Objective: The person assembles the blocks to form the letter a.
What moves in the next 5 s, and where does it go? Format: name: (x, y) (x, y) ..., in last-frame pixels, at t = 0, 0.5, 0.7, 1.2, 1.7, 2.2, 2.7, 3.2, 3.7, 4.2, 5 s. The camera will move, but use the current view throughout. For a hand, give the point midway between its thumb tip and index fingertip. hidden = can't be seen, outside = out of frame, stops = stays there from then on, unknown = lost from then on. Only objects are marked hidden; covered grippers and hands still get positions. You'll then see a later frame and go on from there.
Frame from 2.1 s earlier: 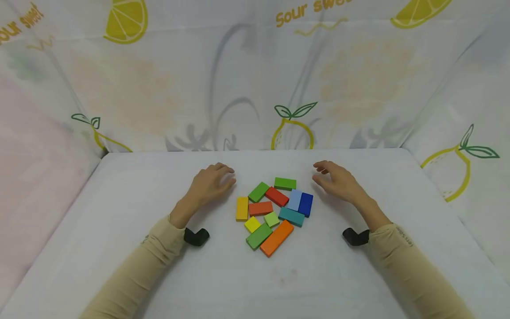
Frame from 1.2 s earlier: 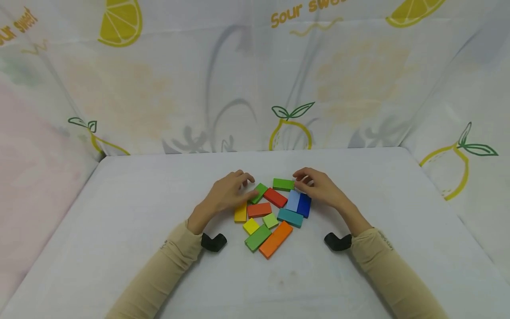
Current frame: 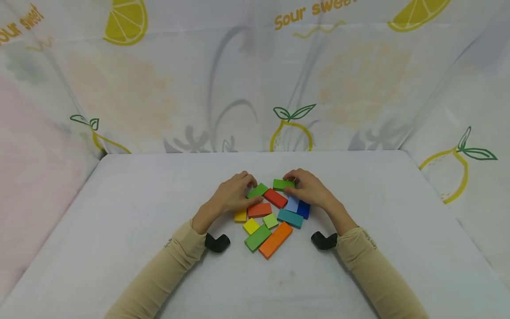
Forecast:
green rectangular block: (257, 191) (257, 189) (257, 188) (256, 187) (255, 183) (256, 179) (256, 177) stops
green rectangular block: (284, 184) (284, 184) (284, 184) (284, 183) (283, 181) (281, 179) (281, 176) stops
left hand: (254, 194) (253, 193) (253, 192) (252, 190) (252, 185) (253, 180) (254, 178) stops
right hand: (280, 186) (280, 185) (280, 185) (280, 184) (279, 182) (278, 179) (277, 176) stops

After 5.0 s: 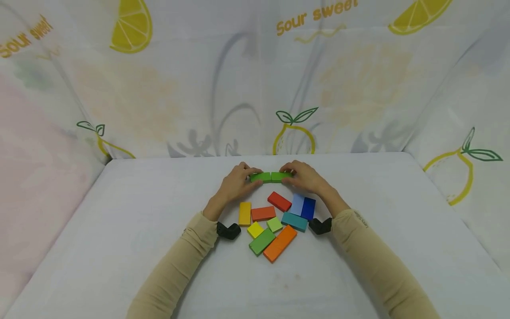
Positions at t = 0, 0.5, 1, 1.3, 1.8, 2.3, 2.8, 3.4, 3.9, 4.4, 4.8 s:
long orange block: (280, 243) (280, 243) (280, 243) (280, 243) (280, 243) (276, 247) (288, 246) (306, 244) (319, 243) (327, 235) (333, 226)
left hand: (258, 178) (256, 178) (251, 175) (245, 171) (245, 175) (245, 174) (244, 174) (244, 173) (244, 180) (287, 210) unknown
right hand: (278, 176) (278, 176) (284, 183) (279, 208) (269, 249) (271, 249) (281, 250) (300, 244) (312, 242) (319, 235) (326, 225)

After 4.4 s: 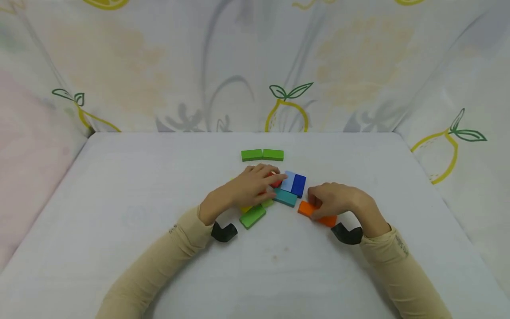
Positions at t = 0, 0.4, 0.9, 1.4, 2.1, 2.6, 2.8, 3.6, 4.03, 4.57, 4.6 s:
long orange block: (316, 214) (323, 204) (319, 191) (312, 185) (306, 178) (300, 174) (298, 172) (291, 166) stops
light blue block: (288, 181) (286, 181) (284, 180) (274, 181) (271, 182) (270, 182) hidden hidden hidden hidden hidden
dark blue block: (299, 185) (297, 185) (295, 185) (285, 185) (282, 187) (280, 189) hidden hidden hidden hidden hidden
teal block: (285, 198) (288, 200) (291, 203) (288, 205) (287, 207) (286, 209) hidden hidden hidden hidden hidden
red block: (276, 182) (270, 179) (264, 176) (255, 178) (252, 180) (252, 181) hidden hidden hidden hidden hidden
green rectangular block: (253, 216) (251, 220) (249, 224) (245, 228) hidden hidden hidden hidden hidden hidden hidden
right hand: (309, 213) (316, 204) (309, 186) (302, 180) (300, 179) (293, 174) (292, 171) (285, 165) stops

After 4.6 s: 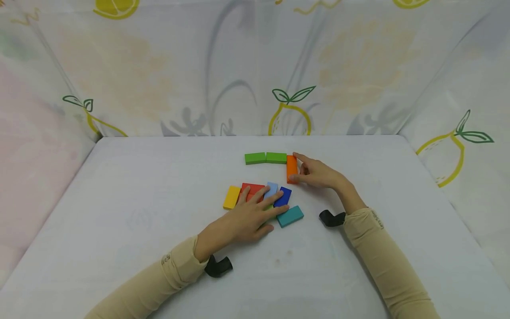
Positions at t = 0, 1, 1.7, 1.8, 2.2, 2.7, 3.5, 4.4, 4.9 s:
right hand: (288, 166) (290, 165) (293, 179) (293, 180) (298, 188) (286, 194) (279, 199) (278, 200) (284, 200)

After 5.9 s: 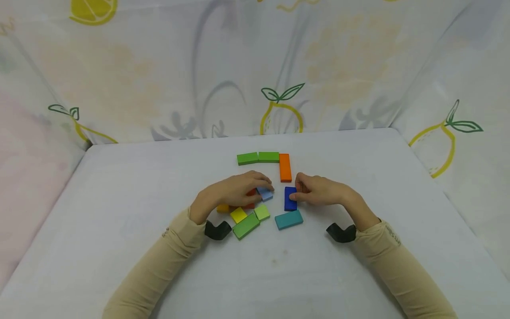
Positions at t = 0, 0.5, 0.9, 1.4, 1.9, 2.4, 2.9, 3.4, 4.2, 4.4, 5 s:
light blue block: (265, 192) (265, 186) (265, 183) (266, 181) (268, 179) (271, 179) (271, 178) (270, 178) (262, 183) (261, 184) (267, 187)
light green square block: (261, 212) (261, 212) (261, 212) (259, 212) (258, 212) (258, 213) (265, 205) (273, 195) (280, 190) stops
left hand: (262, 196) (262, 187) (259, 184) (259, 183) (259, 181) (262, 180) (261, 179) (261, 179) (253, 185) (251, 186) (258, 189)
right hand: (291, 196) (284, 200) (270, 217) (261, 229) (260, 229) (262, 228) (267, 220) (271, 211) (279, 202) (280, 201) (281, 197)

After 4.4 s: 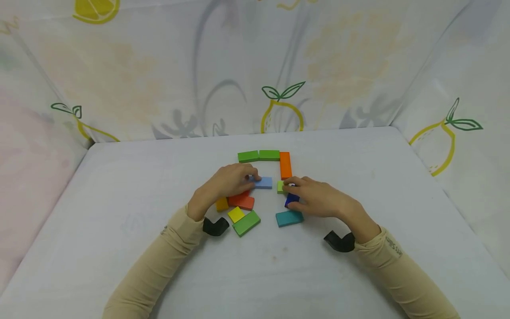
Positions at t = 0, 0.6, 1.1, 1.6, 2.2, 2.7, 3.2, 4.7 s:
light blue block: (261, 183) (268, 185) (268, 185) (268, 185) (268, 185) (268, 185) (268, 186) (273, 183)
left hand: (252, 184) (258, 187) (258, 171) (250, 157) (256, 157) (260, 163) (262, 188) (267, 185)
right hand: (281, 199) (282, 195) (282, 172) (281, 170) unknown

